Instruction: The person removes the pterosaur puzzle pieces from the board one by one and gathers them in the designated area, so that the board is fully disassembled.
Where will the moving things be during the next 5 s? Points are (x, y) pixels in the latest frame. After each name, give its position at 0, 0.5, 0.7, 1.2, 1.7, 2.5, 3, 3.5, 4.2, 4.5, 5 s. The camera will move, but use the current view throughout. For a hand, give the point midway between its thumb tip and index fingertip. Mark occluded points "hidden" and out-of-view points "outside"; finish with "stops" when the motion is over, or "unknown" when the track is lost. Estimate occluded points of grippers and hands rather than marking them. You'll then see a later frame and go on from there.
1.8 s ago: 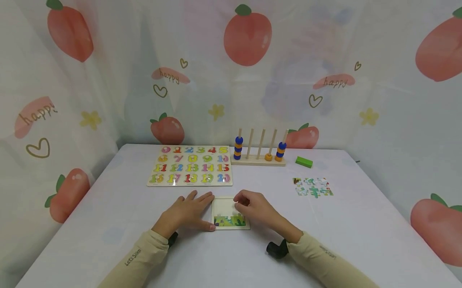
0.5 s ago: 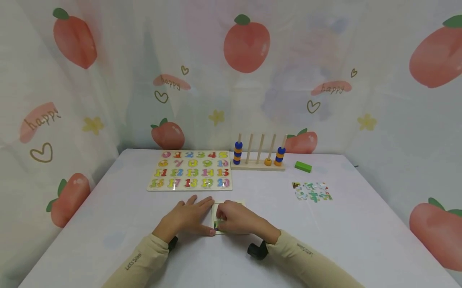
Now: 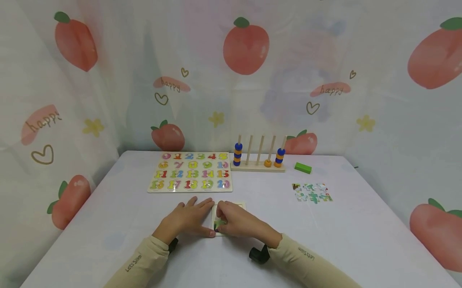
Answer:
green and dark corner puzzle piece: (219, 225) (222, 224) (227, 222) (241, 218) (257, 212) (288, 201) (304, 200) (307, 206) (306, 209) stops
right hand: (226, 223) (229, 217) (234, 214) (249, 210) (265, 204) (295, 194) (311, 195) (315, 200) (314, 203) (314, 203) (309, 201)

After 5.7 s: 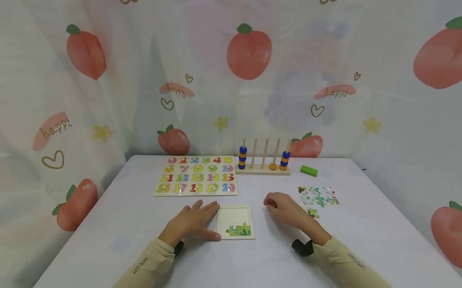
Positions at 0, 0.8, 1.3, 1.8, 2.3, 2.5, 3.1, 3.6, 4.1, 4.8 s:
green and teal edge puzzle piece: (235, 230) (235, 230) (235, 230) (234, 232) (234, 231) (234, 230) (232, 230) (234, 230) (243, 225) (262, 214)
right hand: (273, 206) (245, 218) (242, 223) (242, 230) (242, 232) (242, 230) (240, 225) (241, 225) (250, 219) (270, 210)

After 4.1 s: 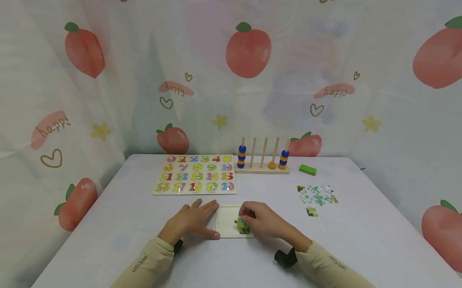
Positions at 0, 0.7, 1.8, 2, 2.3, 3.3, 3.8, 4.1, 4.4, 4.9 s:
green and teal edge puzzle piece: (242, 223) (261, 212) (297, 200) (301, 199) (309, 199) (329, 211) stops
right hand: (249, 217) (269, 208) (303, 195) (308, 194) (318, 194) (334, 204) (333, 205) (327, 197) (320, 195) (301, 198)

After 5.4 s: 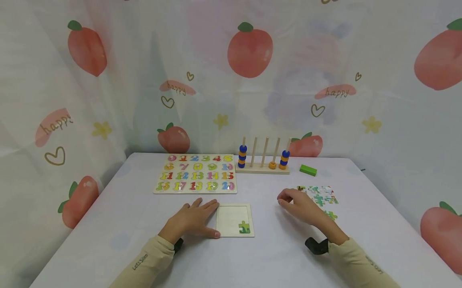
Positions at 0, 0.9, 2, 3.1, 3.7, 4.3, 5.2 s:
green leafy corner puzzle piece: (245, 228) (245, 228) (245, 225) (252, 223) (270, 213) (285, 206) (321, 199)
right hand: (285, 201) (262, 209) (252, 225) (261, 214) (277, 206) (292, 199) (327, 193)

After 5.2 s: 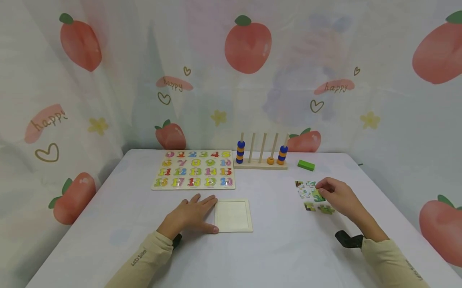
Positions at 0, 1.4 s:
green leafy corner puzzle piece: (318, 195) (340, 206)
right hand: (325, 189) (348, 200)

